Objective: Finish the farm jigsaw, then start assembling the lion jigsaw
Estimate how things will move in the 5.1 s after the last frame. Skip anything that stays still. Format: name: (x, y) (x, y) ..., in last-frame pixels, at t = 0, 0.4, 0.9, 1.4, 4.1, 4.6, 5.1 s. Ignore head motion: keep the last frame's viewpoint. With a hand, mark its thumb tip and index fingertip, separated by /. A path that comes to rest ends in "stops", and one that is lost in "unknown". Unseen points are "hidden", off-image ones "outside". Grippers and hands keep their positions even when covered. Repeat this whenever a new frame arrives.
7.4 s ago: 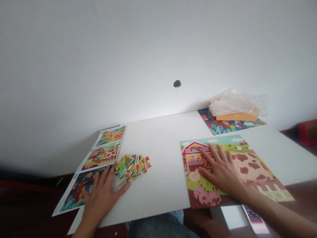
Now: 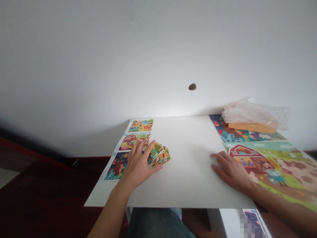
left hand: (159, 163)/(155, 142) (166, 161)/(164, 142) stops
right hand: (214, 164)/(211, 156) (213, 165)/(209, 153) (234, 161)/(230, 147) unknown

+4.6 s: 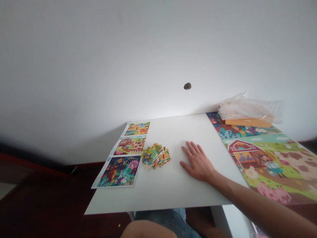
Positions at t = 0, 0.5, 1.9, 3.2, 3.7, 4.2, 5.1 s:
pile of lion jigsaw pieces: (156, 156) (156, 156) (179, 149) (178, 146) (179, 146) (177, 148) (177, 149)
right hand: (181, 163)/(182, 147) (182, 163)/(182, 148) (180, 141)/(179, 133) (184, 141)/(182, 135) (183, 140)/(182, 133) (179, 143)/(177, 140) (177, 152)/(175, 143)

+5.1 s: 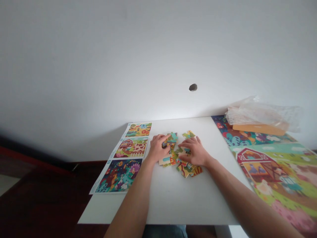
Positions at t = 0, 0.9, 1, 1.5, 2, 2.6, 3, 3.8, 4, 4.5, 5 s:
left hand: (168, 145)/(171, 135) (170, 144)/(171, 136) (169, 143)/(169, 135) (166, 139)/(164, 133) (176, 152)/(175, 138) (171, 145)/(168, 136) (169, 144)/(165, 136) (166, 142)/(168, 138) (166, 142)/(167, 138) (169, 145)/(169, 139) (173, 151)/(171, 139)
right hand: (180, 158)/(179, 147) (183, 144)/(184, 138) (184, 143)/(185, 138) (183, 145)/(183, 138) (185, 146)/(185, 134) (188, 147)/(185, 135) (187, 144)/(185, 140) (188, 159)/(182, 151) (182, 158)/(179, 149) (183, 151)/(180, 145) (183, 162)/(178, 153)

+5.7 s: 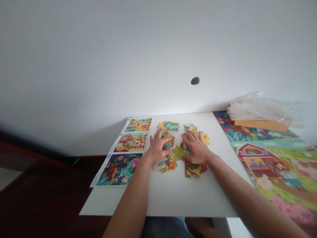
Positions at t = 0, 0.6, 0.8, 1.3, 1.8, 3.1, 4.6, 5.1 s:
left hand: (168, 151)/(174, 138) (171, 147)/(172, 146) (169, 148)/(172, 146) (170, 149)/(174, 141) (170, 156)/(174, 142) (168, 150)/(168, 154) (165, 146)/(169, 135) (161, 140)/(166, 133)
right hand: (182, 159)/(181, 147) (183, 155)/(180, 150) (185, 156)/(179, 149) (177, 169)/(174, 154) (177, 170)/(178, 155) (180, 164)/(176, 152) (182, 149)/(180, 151) (173, 147)/(171, 141)

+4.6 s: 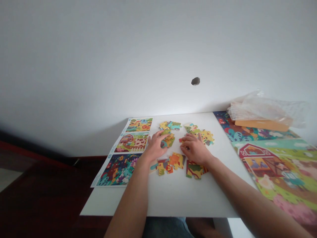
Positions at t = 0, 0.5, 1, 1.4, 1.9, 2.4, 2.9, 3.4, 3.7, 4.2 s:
left hand: (165, 146)/(169, 135) (162, 141)/(166, 133) (162, 136)/(163, 129) (161, 134)/(161, 130) (165, 140)/(165, 134) (167, 139)/(167, 133) (166, 135)/(166, 132) (166, 131)/(168, 132) (170, 139)/(170, 135) (168, 138)/(168, 134)
right hand: (183, 149)/(181, 151) (174, 148)/(172, 141) (172, 151)/(171, 145) (170, 151)/(170, 144) (174, 145)/(175, 144) (179, 143)/(174, 140) (177, 144)/(174, 145) (177, 136)/(177, 128) (185, 133)/(185, 128) (181, 138)/(181, 138)

